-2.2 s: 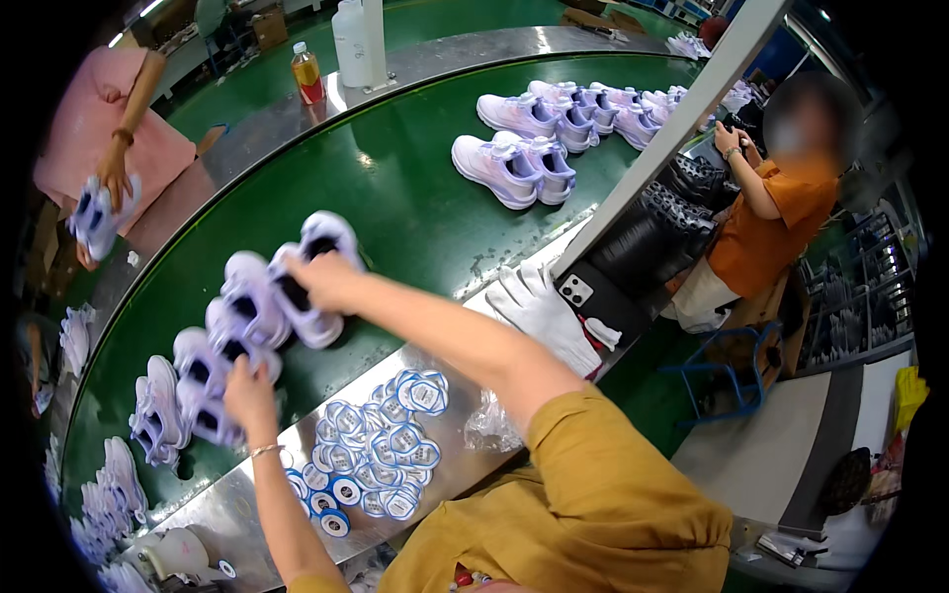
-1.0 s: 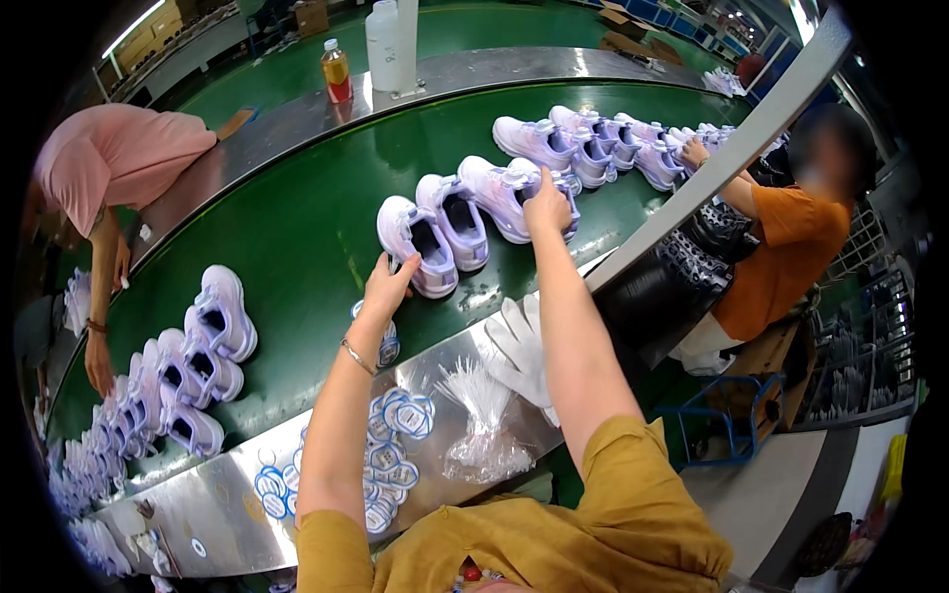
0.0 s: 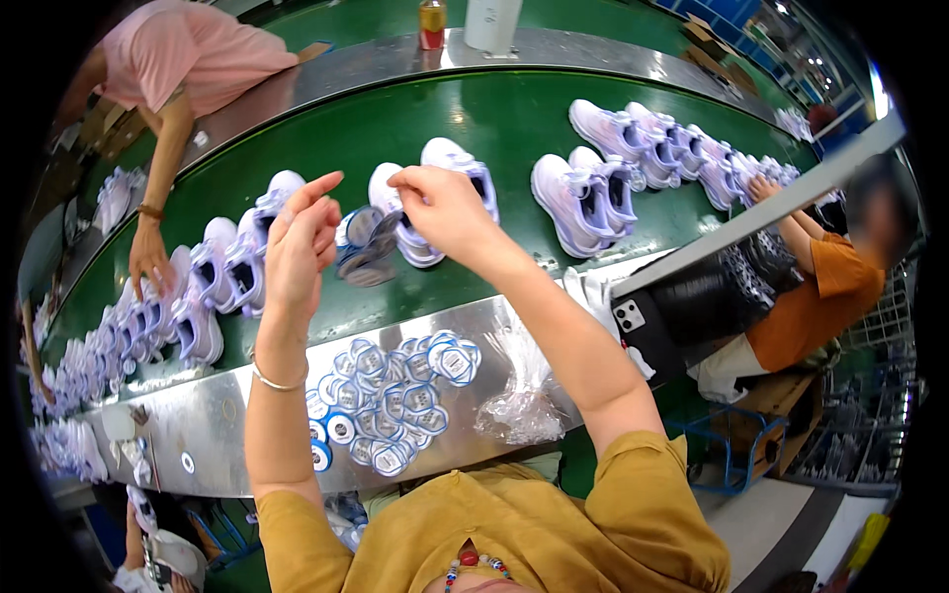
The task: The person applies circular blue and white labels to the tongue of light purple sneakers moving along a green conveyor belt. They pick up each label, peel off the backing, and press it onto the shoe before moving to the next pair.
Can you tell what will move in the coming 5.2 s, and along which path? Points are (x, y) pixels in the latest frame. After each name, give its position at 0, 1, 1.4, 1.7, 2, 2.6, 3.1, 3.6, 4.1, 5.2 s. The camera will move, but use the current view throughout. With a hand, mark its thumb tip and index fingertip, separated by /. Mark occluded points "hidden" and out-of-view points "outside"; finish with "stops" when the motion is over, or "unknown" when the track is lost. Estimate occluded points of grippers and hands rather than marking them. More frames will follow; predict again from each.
bunch of round blue and white tags: (365, 246) (375, 314) (373, 310) (320, 301) (371, 315) (395, 309) (390, 310) (385, 313) (379, 314) (345, 312)
round blue and white tag: hidden hidden hidden (488, 267) hidden hidden hidden hidden hidden (423, 297)
left hand: (323, 202)/(337, 179) (364, 238)/(372, 249) (349, 238)/(358, 252) (368, 245)/(372, 242) (393, 253)/(395, 248) (396, 270)/(398, 272) (386, 275)/(390, 277) (375, 277)/(382, 282) (368, 273)/(376, 278) (328, 272)/(330, 274)
right hand: (404, 203)/(396, 187) (401, 275)/(391, 253) (390, 278)/(398, 281) (463, 235)/(464, 240) (450, 249)/(452, 248) (420, 264)/(419, 264) (427, 261)/(423, 260) (426, 262)/(425, 259) (409, 261)/(407, 261) (404, 293)/(397, 286)

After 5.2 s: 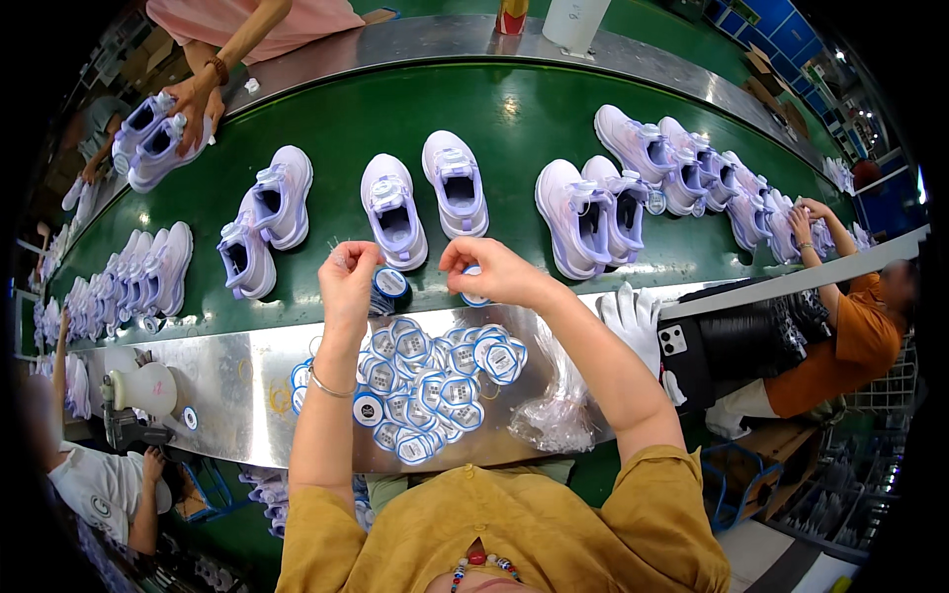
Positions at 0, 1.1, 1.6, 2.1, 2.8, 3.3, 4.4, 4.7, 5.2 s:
light purple sneaker: (571, 219) (571, 219) (571, 219) (571, 219) (571, 219) (571, 219) (526, 218) (517, 221) (512, 219)
bunch of round blue and white tags: (387, 291) (399, 304) (404, 296) (393, 291) (359, 291) (357, 288) (497, 266) (477, 277) (441, 253)
round blue and white tag: (474, 288) (403, 262) (407, 263) (395, 259) (378, 273) (371, 263) (351, 287) stops
left hand: (375, 246)/(376, 248) (378, 253)/(379, 257) (387, 245)/(389, 250) (373, 250)/(372, 254) (340, 243)/(344, 224) (341, 243)/(339, 219) (510, 224)/(492, 204) (494, 226)/(492, 204) (495, 225)/(512, 209)
right hand: (455, 280)/(449, 271) (431, 268)/(404, 254) (405, 232)/(388, 236) (400, 243)/(397, 239) (360, 233)/(359, 232) (349, 248)/(354, 246) (541, 213)/(545, 196) (544, 220)/(539, 210) (537, 218)/(534, 212)

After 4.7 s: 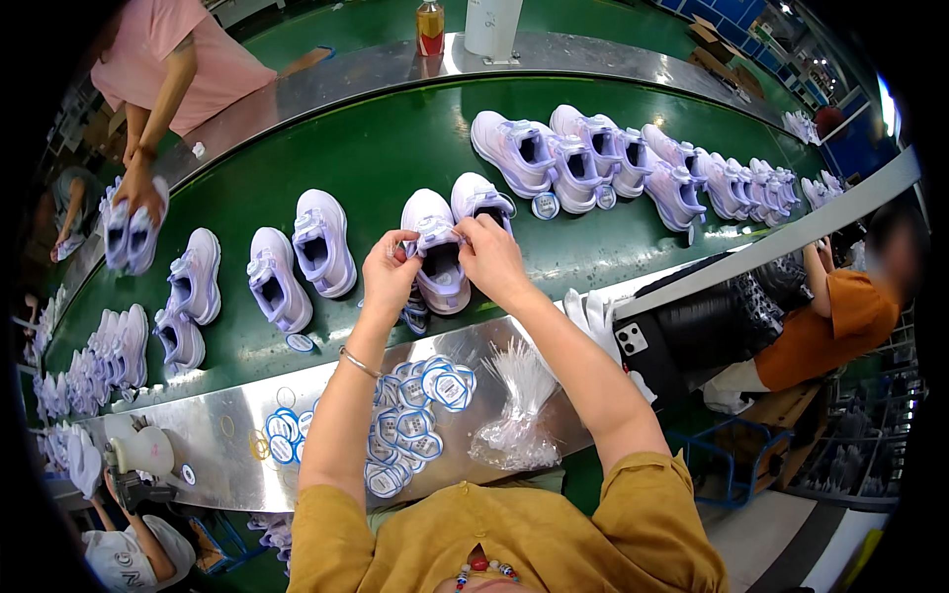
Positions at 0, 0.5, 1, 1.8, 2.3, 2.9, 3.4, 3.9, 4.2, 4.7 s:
light purple sneaker: (434, 252) (424, 252) (418, 253) (406, 253) (395, 255) (381, 260) (364, 260) (346, 260) stops
light purple sneaker: (482, 216) (482, 216) (482, 216) (482, 216) (482, 216) (482, 216) (482, 216) (439, 254) (433, 258) (420, 261)
bunch of round blue and white tags: (414, 311) (370, 296) (374, 288) (363, 289) (355, 292) (344, 293) (321, 324) (361, 298) (352, 297) (355, 311)
left hand: (420, 259)/(415, 238) (416, 259)/(429, 241) (425, 270)/(430, 247) (415, 276)/(430, 245) (404, 278)/(415, 250) (396, 281)/(401, 255) (389, 264)/(382, 253) (426, 258)/(416, 241) (420, 271)/(417, 255) (426, 273)/(426, 258)
right hand: (465, 244)/(459, 235) (455, 244)/(451, 239) (422, 238)/(423, 231) (414, 243)/(429, 235) (403, 242)/(417, 226) (402, 250)/(391, 232) (461, 219)/(470, 185) (472, 248)/(465, 230) (466, 250)/(459, 244) (441, 232)/(440, 225)

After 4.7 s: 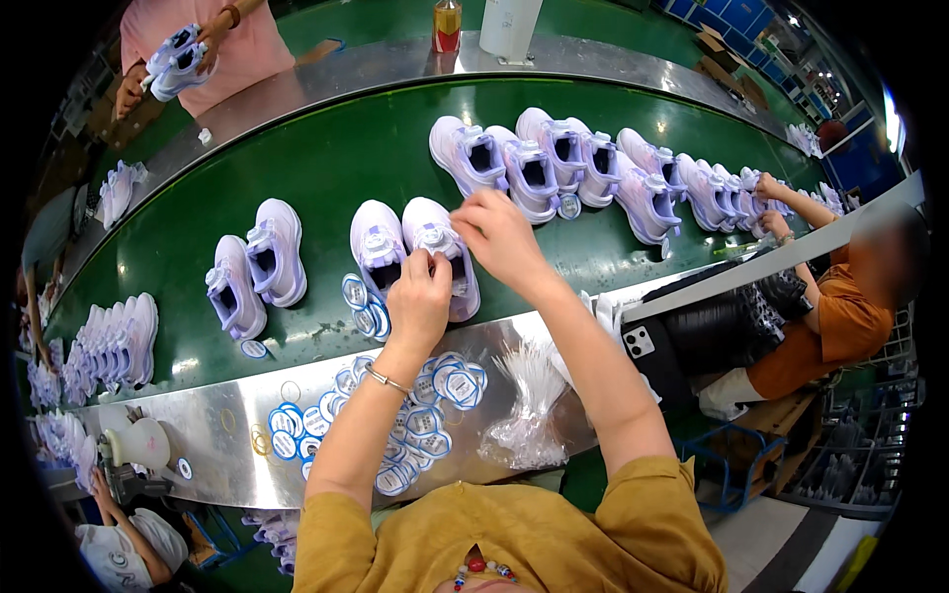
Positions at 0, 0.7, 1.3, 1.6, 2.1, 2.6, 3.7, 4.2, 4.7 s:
light purple sneaker: (442, 258) (432, 261) (422, 262) (417, 262) (408, 265) (401, 268) (385, 271) (379, 274) (348, 298)
bunch of round blue and white tags: (366, 308) (359, 312) (349, 316) (344, 315) (336, 319) (330, 321) (316, 326) (311, 329) (264, 347)
left hand: (439, 274)/(440, 259) (434, 279)/(433, 262) (420, 279)/(422, 261) (415, 281)/(417, 261) (409, 283)/(408, 266) (398, 286)/(400, 266) (385, 293)/(383, 274) (378, 292)/(375, 278) (214, 280)/(242, 256)
right hand: (455, 233)/(454, 227) (431, 255)/(421, 236) (412, 256)/(424, 235) (410, 258)/(421, 237) (403, 258)/(417, 238) (395, 261)/(397, 234) (383, 265)/(384, 250) (370, 267)/(389, 256) (324, 260)/(319, 248)

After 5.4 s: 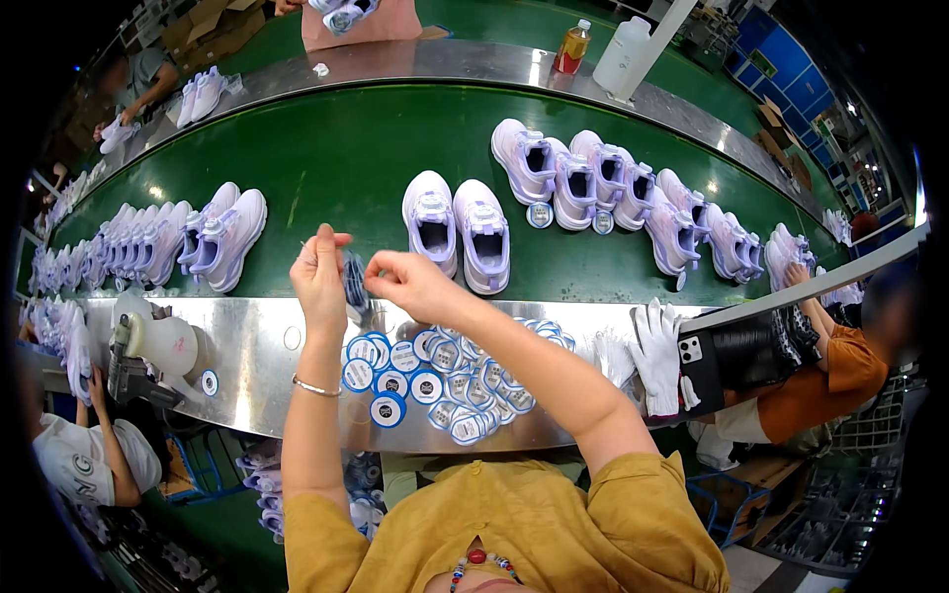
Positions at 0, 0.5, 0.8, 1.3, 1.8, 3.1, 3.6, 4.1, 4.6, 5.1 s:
bunch of round blue and white tags: (356, 285) (374, 310) (382, 322) (390, 310) (384, 299) (331, 299) (319, 303) (347, 298) (335, 304) (332, 309)
round blue and white tag: hidden hidden hidden hidden hidden (365, 285) (357, 280) (347, 271) stops
left hand: (321, 228)/(347, 241) (400, 247)/(398, 242) (418, 277)/(411, 272) (410, 273)/(405, 272) (390, 269)/(387, 271) (304, 236)/(306, 240) (307, 242)/(307, 247) (317, 248)/(323, 238) (332, 260)/(331, 252) (333, 260)/(328, 249)
right hand: (370, 283)/(373, 283) (468, 278)/(469, 282) (478, 281)/(482, 282) (459, 293)/(464, 296) (430, 290)/(438, 289) (412, 262)/(409, 253) (376, 279)/(371, 270) (354, 260)/(352, 257) (345, 251)/(344, 242) (340, 261)/(337, 249)

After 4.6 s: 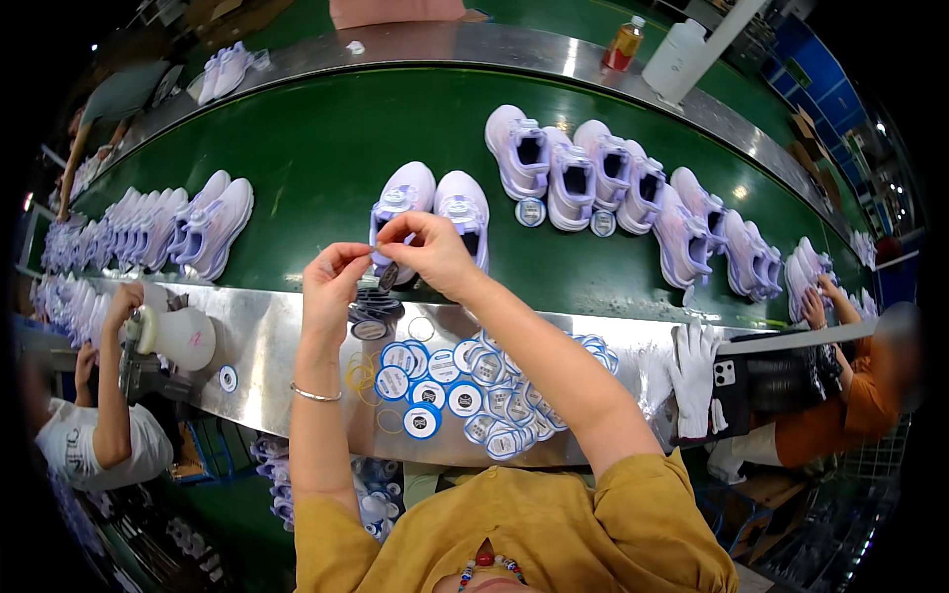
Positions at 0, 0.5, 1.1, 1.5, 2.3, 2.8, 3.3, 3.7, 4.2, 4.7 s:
light purple sneaker: (400, 212) (400, 212) (375, 217) (397, 234) stops
light purple sneaker: (463, 222) (463, 222) (430, 203) (461, 255) stops
bunch of round blue and white tags: (372, 308) (369, 313) (274, 344) (259, 350) (321, 365) stops
round blue and white tag: (389, 276) (383, 277) (380, 273) (337, 279) hidden hidden hidden hidden hidden hidden
thin clear plastic tag fastener: hidden hidden hidden hidden hidden (637, 346) (741, 318) (704, 379) (653, 377) (689, 389)
left hand: (368, 258)/(367, 249) (369, 259)/(364, 246) (252, 285)/(251, 271) (308, 317)/(298, 290) (650, 407)/(665, 387) (648, 410)/(665, 384) (646, 426)/(664, 392) (650, 395)/(654, 389) (655, 380)/(654, 385) (638, 385)/(638, 366)
right hand: (384, 250)/(383, 240) (378, 260)/(374, 247) (402, 254)/(407, 239) (526, 276)/(520, 262) (638, 335)/(644, 336) (643, 334)/(646, 334) (742, 311)/(746, 312) (708, 380)/(712, 376) (667, 371)/(662, 367) (695, 387)/(693, 388)

